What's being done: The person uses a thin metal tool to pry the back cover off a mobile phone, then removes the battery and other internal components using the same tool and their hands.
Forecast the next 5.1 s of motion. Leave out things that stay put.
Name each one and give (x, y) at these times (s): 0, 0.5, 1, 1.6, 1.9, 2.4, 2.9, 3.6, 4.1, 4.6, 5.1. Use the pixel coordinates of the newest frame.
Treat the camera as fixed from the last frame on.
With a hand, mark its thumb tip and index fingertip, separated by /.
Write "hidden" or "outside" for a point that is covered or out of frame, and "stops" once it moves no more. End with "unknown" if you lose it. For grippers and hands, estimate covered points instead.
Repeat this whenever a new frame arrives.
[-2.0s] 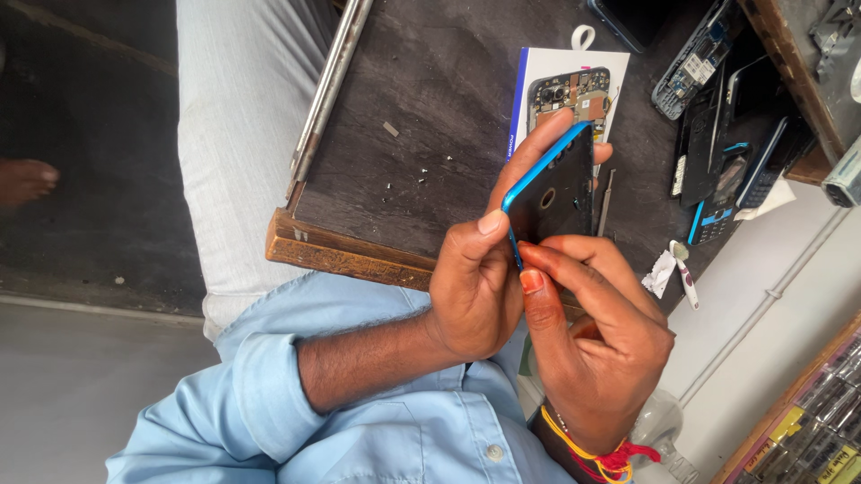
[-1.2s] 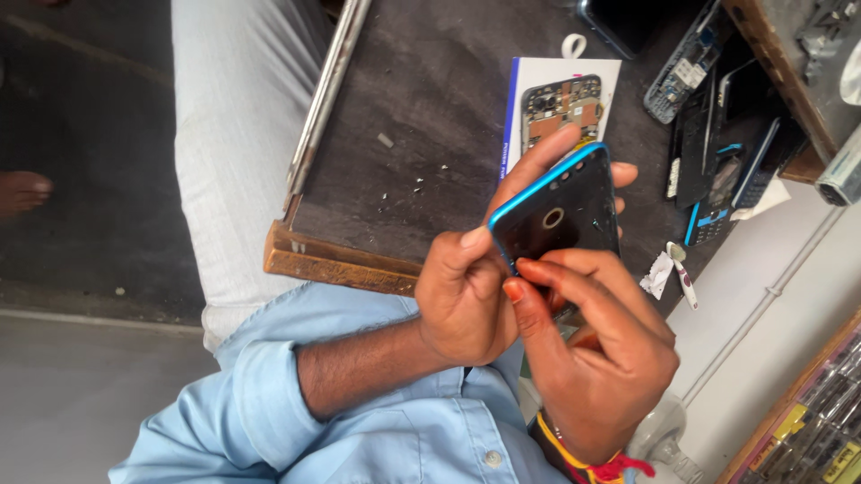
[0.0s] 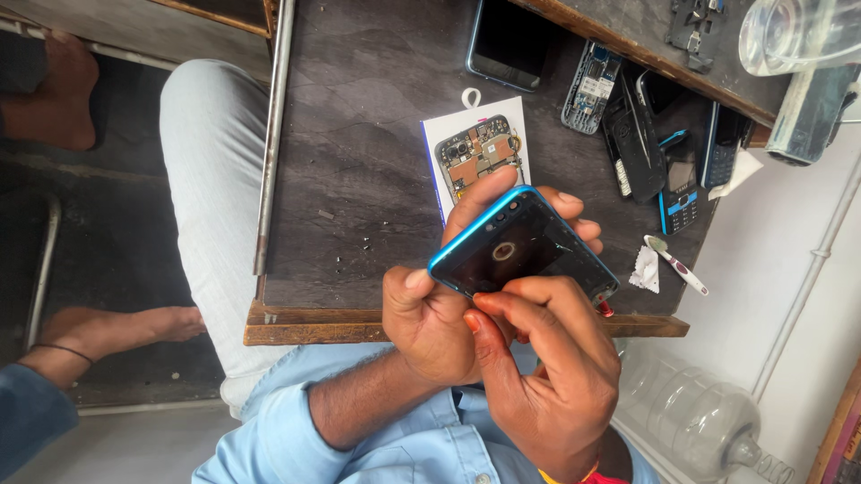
blue-edged phone back cover: (527, 255) (526, 254) (531, 253) (541, 242) (535, 238) (533, 236) (528, 232) (529, 236) (528, 240) (526, 231) (523, 227)
tiny blue side button: hidden hidden hidden (502, 306) (498, 302) (497, 302) (496, 296) (499, 298) (501, 298) (497, 292) (499, 289)
left hand: (419, 264)/(507, 179) (420, 264)/(509, 183) (409, 251)/(509, 183) (411, 229)/(516, 163) (412, 227)/(512, 158) (420, 227)/(516, 159) (413, 230)/(511, 154) (410, 231)/(514, 165) (416, 240)/(526, 177) (412, 225)/(510, 164) (403, 227)/(485, 145)
right hand: (469, 314)/(489, 292) (472, 316)/(486, 289) (489, 321)/(501, 282) (489, 311)/(496, 270) (493, 305)/(491, 269) (499, 312)/(484, 263) (513, 320)/(494, 268) (509, 323)/(492, 271) (507, 324)/(492, 275) (544, 312)/(537, 266) (579, 319)/(592, 309)

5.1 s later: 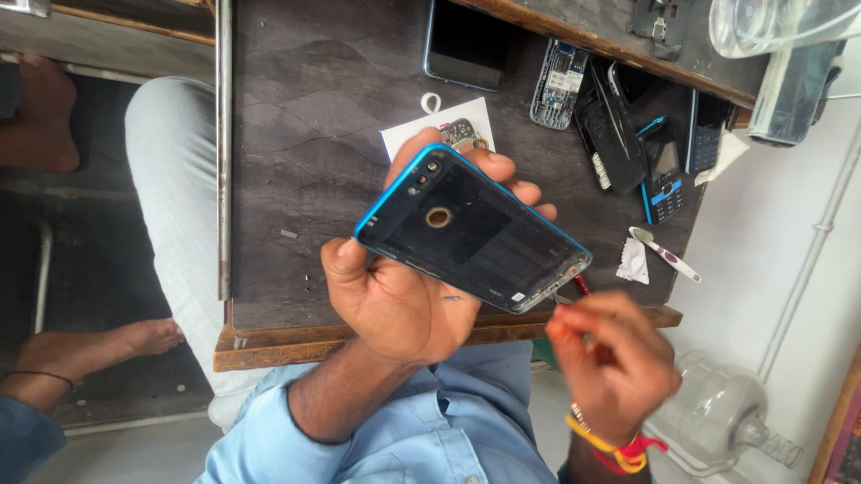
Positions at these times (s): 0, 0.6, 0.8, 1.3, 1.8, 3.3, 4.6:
blue-edged phone back cover: (474, 233) (471, 221) (456, 221) (442, 224) (459, 232) (471, 242) (470, 240)
thin metal tool: hidden hidden hidden (535, 241) hidden (429, 292) (432, 292)
left hand: (348, 242)/(431, 150) (346, 237)/(405, 119) (336, 238)/(387, 132) (327, 234)/(369, 139) (336, 223)/(398, 125) (352, 233)/(447, 158) (363, 235)/(455, 163)
right hand: (551, 316)/(562, 305) (455, 314)/(447, 288) (512, 308)/(521, 299) (553, 223)/(559, 212) (534, 255)/(544, 242) (455, 338)/(456, 319) (456, 340)/(467, 319)

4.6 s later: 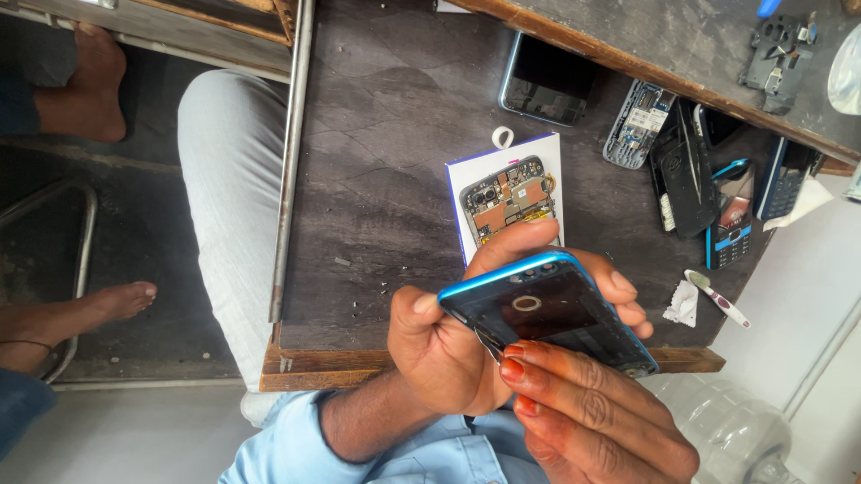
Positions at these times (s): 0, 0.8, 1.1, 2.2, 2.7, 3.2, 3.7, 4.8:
thin metal tool: (495, 356) (503, 362) (505, 364) (573, 419) (580, 417) (567, 432) (566, 426) (577, 418)
left hand: (428, 286)/(543, 224) (437, 299)/(546, 228) (440, 297)/(553, 224) (437, 294)/(548, 225) (422, 284)/(534, 206) (415, 290)/(526, 216) stops
right hand: (514, 410)/(533, 398) (533, 421)/(545, 400) (533, 424)/(543, 401) (538, 413)/(551, 392) (554, 412)/(579, 404) (543, 415)/(563, 410) (543, 411)/(561, 408) (549, 404)/(570, 397)

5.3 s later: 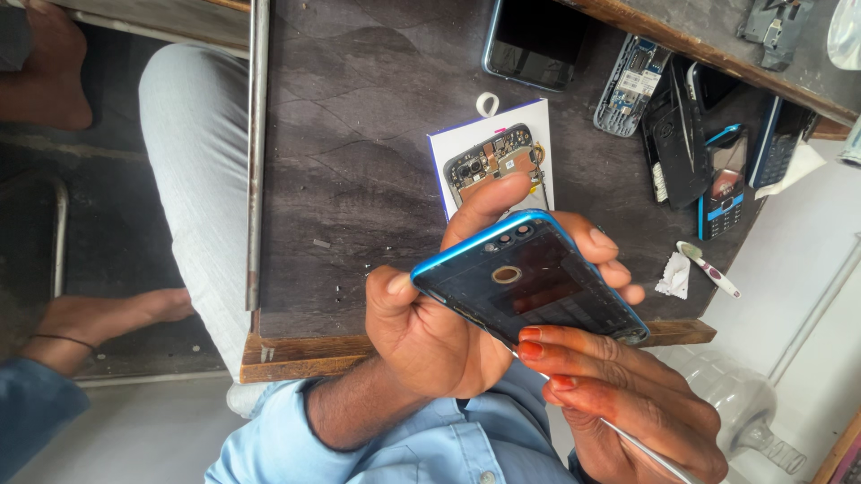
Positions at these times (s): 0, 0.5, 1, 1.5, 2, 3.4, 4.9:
thin metal tool: (572, 398) (653, 464) (600, 417) (574, 413) (538, 408) (545, 401) (564, 402)
left hand: (400, 275)/(514, 182) (399, 275)/(513, 191) (380, 271)/(501, 183) (392, 272)/(513, 182) (398, 276)/(517, 182) unknown
right hand: (547, 378)/(567, 374) (598, 440)/(624, 433) (592, 436)/(590, 420) (552, 411)/(566, 397) (519, 388)/(543, 388) (529, 386)/(548, 386) (548, 397)/(564, 386)

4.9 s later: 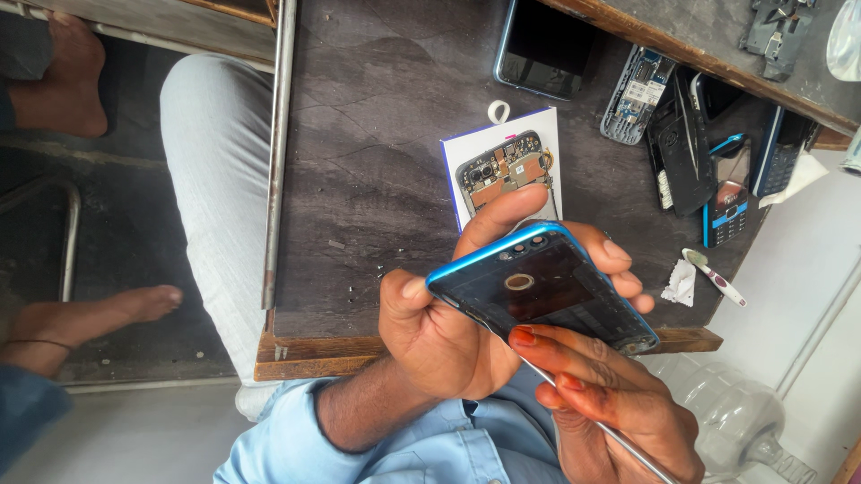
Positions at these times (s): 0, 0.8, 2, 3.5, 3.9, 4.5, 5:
thin metal tool: (573, 402) (592, 404) (603, 404) (614, 401) stops
right hand: (556, 398)/(573, 385) (558, 379)/(580, 371) (566, 385)/(584, 367) (573, 379)/(591, 362) stops

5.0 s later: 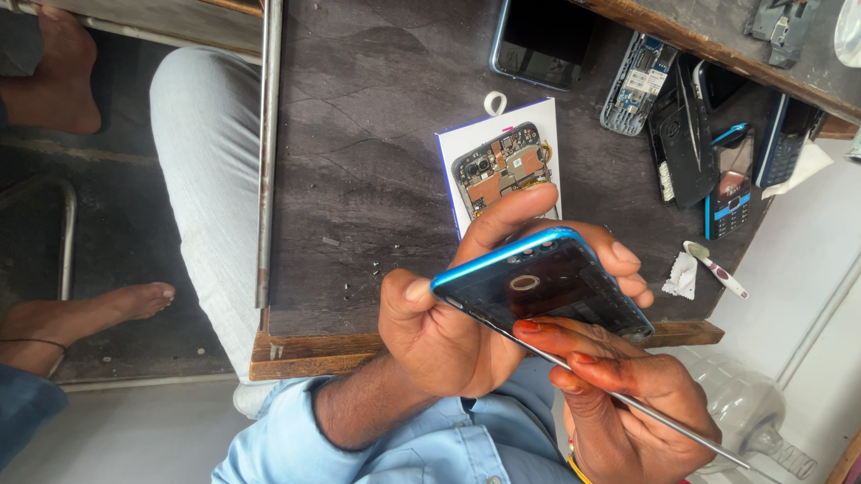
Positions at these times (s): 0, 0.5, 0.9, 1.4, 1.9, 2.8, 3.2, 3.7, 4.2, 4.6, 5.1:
blue-edged phone back cover: (544, 290) (545, 290) (546, 303) (546, 308) (546, 310) (548, 305) (541, 299) stops
thin metal tool: (615, 395) (605, 402) (576, 405) (574, 408) (579, 408) (582, 407) (599, 410) (600, 408) (595, 411) (605, 408) (618, 408)
right hand: (571, 374)/(590, 362) (569, 379)/(585, 366) (563, 401)/(580, 391) (548, 402)/(575, 390) (557, 395)/(578, 386) (563, 393)/(583, 390) (578, 394)/(590, 385) (568, 395)/(586, 380) (572, 399)/(589, 383) (572, 392)/(592, 381) (578, 383)/(595, 365)

